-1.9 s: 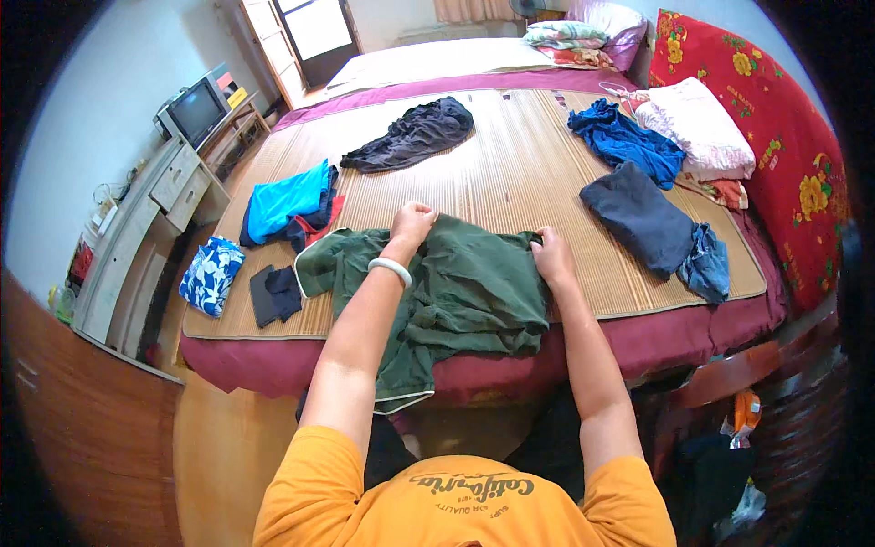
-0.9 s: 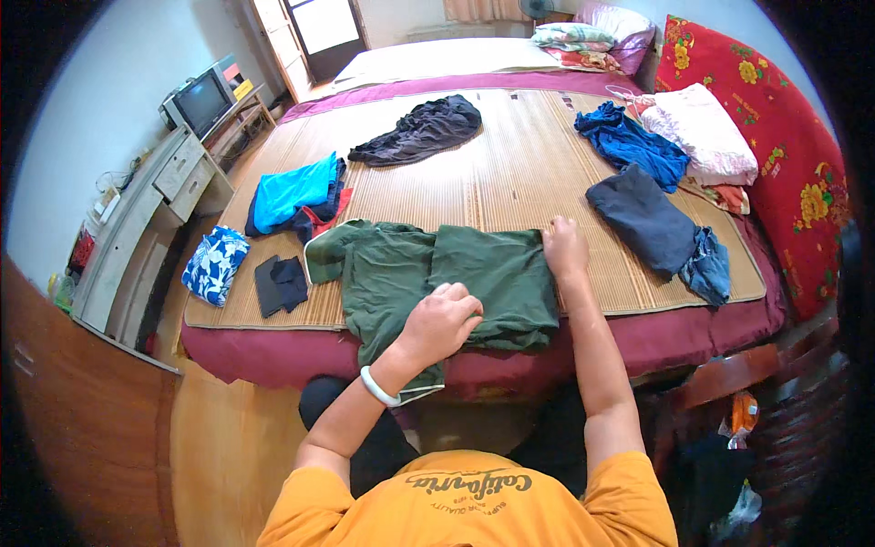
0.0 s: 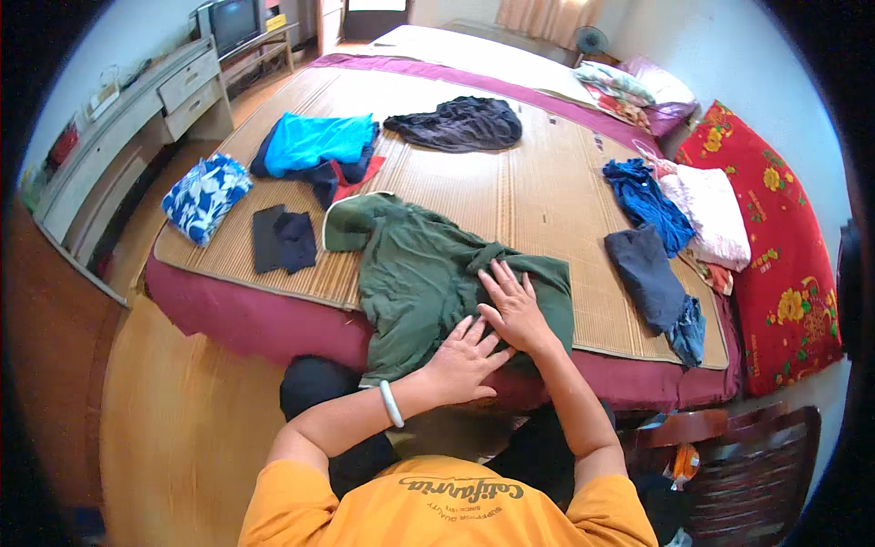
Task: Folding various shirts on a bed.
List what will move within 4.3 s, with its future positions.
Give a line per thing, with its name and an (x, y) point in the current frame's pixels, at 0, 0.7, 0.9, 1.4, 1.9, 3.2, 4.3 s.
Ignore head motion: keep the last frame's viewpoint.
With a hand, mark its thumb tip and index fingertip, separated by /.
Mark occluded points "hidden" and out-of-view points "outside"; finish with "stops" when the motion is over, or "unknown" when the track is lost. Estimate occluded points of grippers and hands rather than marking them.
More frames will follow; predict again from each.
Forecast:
dark green polo shirt: (444, 287) (453, 284) (457, 281) (452, 282) (451, 281) (462, 288) (450, 284)
left hand: (494, 393)/(515, 347) (485, 396)/(512, 349) (486, 395)/(513, 348) (486, 398)/(512, 350) (489, 397)/(514, 350) (487, 232)/(489, 230) (471, 224)/(463, 227)
right hand: (485, 301)/(492, 267) (555, 260)/(560, 258) (566, 254)/(571, 258) (488, 258)/(500, 269) (500, 256)/(500, 247) (524, 268)/(533, 253) (546, 262)/(556, 258)

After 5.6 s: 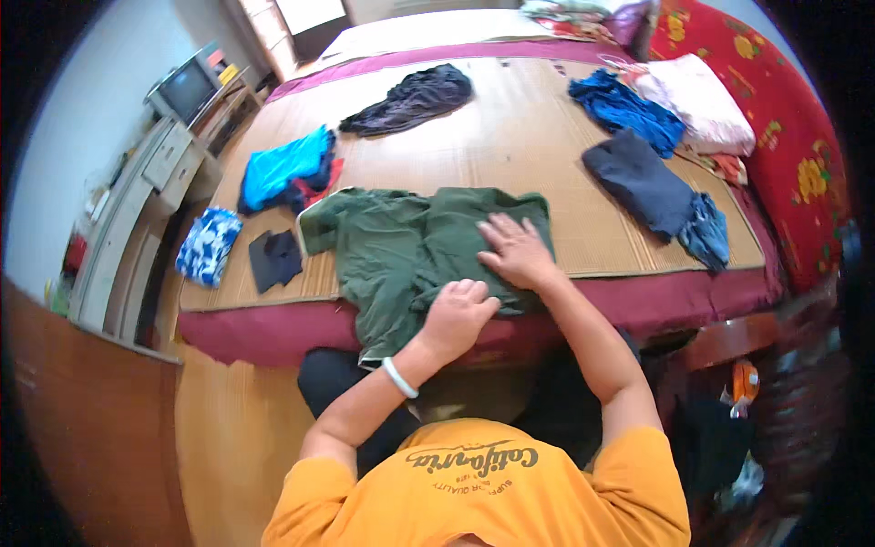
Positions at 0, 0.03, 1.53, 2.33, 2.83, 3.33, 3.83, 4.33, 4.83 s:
dark green polo shirt: (424, 253) (426, 253) (419, 249) (428, 244) (439, 235) (436, 249) (476, 236) (479, 228) (441, 246)
left hand: (487, 318)/(490, 306) (487, 317)/(490, 307) (372, 307)/(382, 291) (378, 278)/(365, 261) (428, 278)/(420, 257) (422, 283)/(415, 265) (526, 287)/(512, 251) (470, 231)/(491, 228) (399, 263)/(414, 244)
right hand: (483, 256)/(487, 223) (490, 251)/(497, 219) (463, 343)/(432, 282) (427, 307)/(424, 285) (441, 270)/(446, 251) (540, 239)/(558, 230) (589, 211)/(582, 212) (525, 171)/(528, 163) (478, 219)/(483, 201)

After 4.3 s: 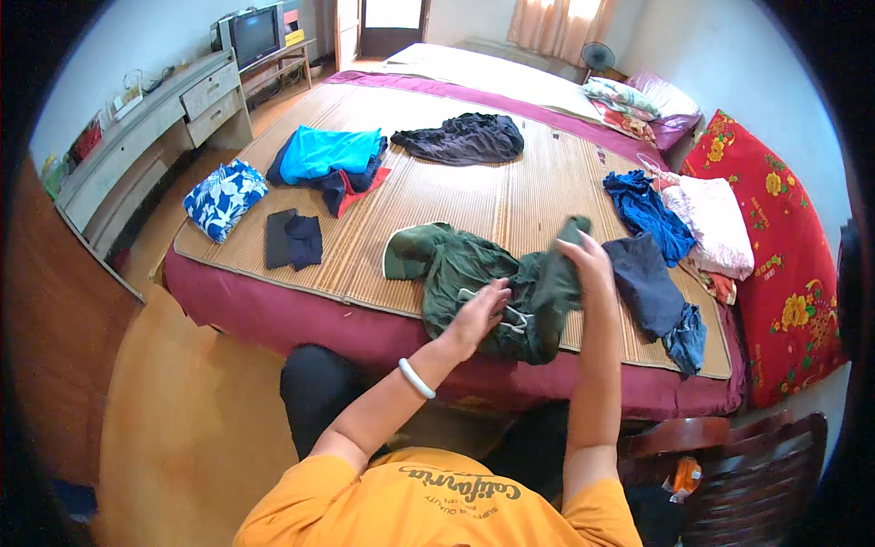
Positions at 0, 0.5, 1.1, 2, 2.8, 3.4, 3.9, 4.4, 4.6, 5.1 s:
dark green polo shirt: (499, 280) (456, 285) (460, 281) (464, 292) (456, 278) (460, 280) (454, 280) (458, 272) (429, 252) (415, 238)
left hand: (493, 281)/(506, 282) (414, 288)/(431, 275) (497, 361)/(515, 344) (464, 323)/(456, 316) (466, 331)/(451, 323) (471, 336)/(456, 326) (471, 332)/(456, 324) (457, 325)/(450, 316) (442, 304)/(434, 293) (434, 317)/(431, 273)
right hand: (559, 244)/(560, 236) (497, 271)/(505, 256) (504, 256)/(520, 240) (428, 258)/(429, 239) (479, 254)/(492, 226) (477, 241)/(491, 216) (457, 275)/(459, 248) (488, 268)/(501, 240) (459, 235)/(468, 215) (438, 174)/(445, 171)

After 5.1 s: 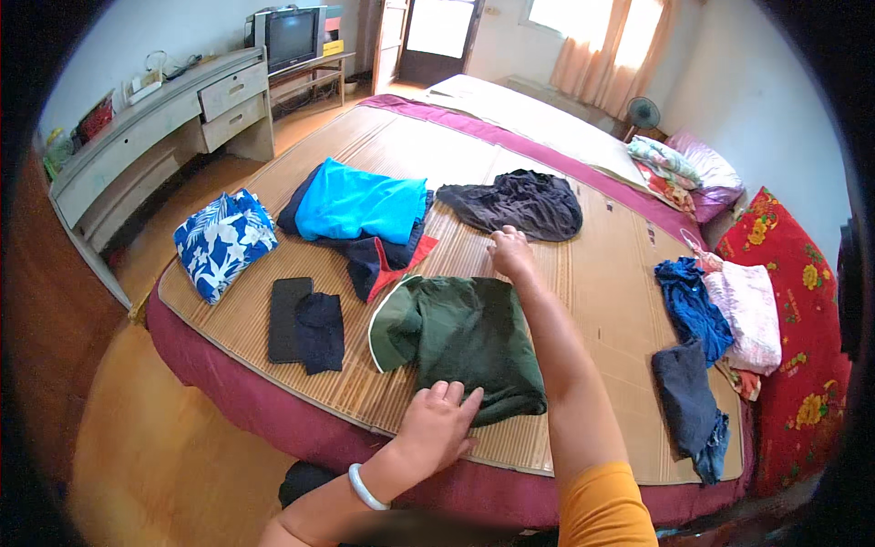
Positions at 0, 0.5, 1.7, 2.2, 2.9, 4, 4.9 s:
dark green polo shirt: (465, 342) (470, 346) (500, 348) (479, 347) (479, 346) (441, 315) (441, 315)
stack of folded shirts with bright blue top: (360, 211) (360, 211) (360, 211) (361, 207) (364, 204) (444, 179) (439, 215)
dark gray shirt: (518, 205) (527, 213) (629, 443) (628, 435) stops
left hand: (475, 441)/(479, 390) (469, 435)/(481, 391) (478, 412)/(495, 356) (335, 223)/(326, 234) (361, 205)/(353, 205) (407, 131)/(419, 138) (398, 185)/(400, 191)
right hand: (490, 245)/(497, 240) (547, 250)/(543, 250) (575, 405)/(590, 386) (516, 345)/(518, 362) (511, 356)/(514, 359) (478, 241)/(479, 238) (512, 223)/(507, 225)

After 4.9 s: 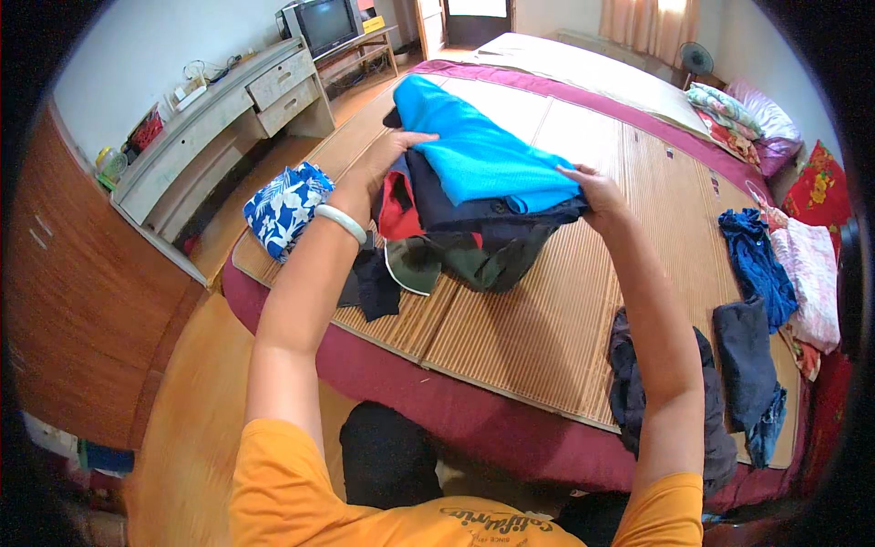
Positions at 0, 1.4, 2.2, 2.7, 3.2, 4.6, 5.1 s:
stack of folded shirts with bright blue top: (485, 164) (488, 147) (476, 206) stops
dark gray shirt: (666, 390) (666, 390) (666, 390) (675, 391) (666, 383) (623, 382) (591, 373)
left hand: (438, 139)/(444, 145) (463, 102)/(477, 110) (455, 221)/(438, 216) (535, 341)/(528, 297) (593, 410)/(612, 367) (531, 296)/(536, 294) (481, 266)/(492, 259)
right hand: (557, 167)/(556, 170) (647, 385)/(641, 377) (636, 395)/(634, 389) (693, 384)/(700, 379) (685, 395)/(704, 389) (734, 377)/(723, 360) (628, 403)/(646, 380)

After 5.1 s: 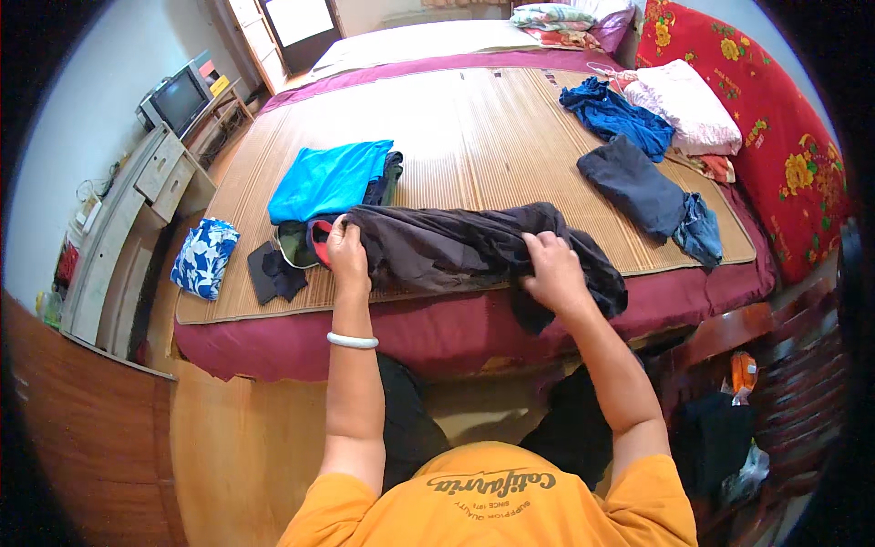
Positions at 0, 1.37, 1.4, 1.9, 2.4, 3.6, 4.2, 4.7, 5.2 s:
dark gray shirt: (472, 252) (484, 262) (486, 262) (492, 254) (505, 264) (494, 268) (489, 276) (481, 268) (474, 263)
left hand: (350, 220)/(356, 212) (358, 223)/(360, 218) (363, 222)/(364, 218) (383, 229)/(409, 220) (408, 245)/(412, 241) (389, 237)/(399, 235) (389, 227)/(405, 234) (363, 216)/(389, 220) (404, 234)/(400, 212)
right hand: (525, 262)/(530, 238) (598, 257)/(601, 249) (610, 246)/(612, 238) (450, 320)/(460, 283) (567, 218)/(545, 218) (596, 215)/(586, 214) (588, 224)/(586, 231) (597, 249)/(599, 248) (580, 234)/(577, 246)

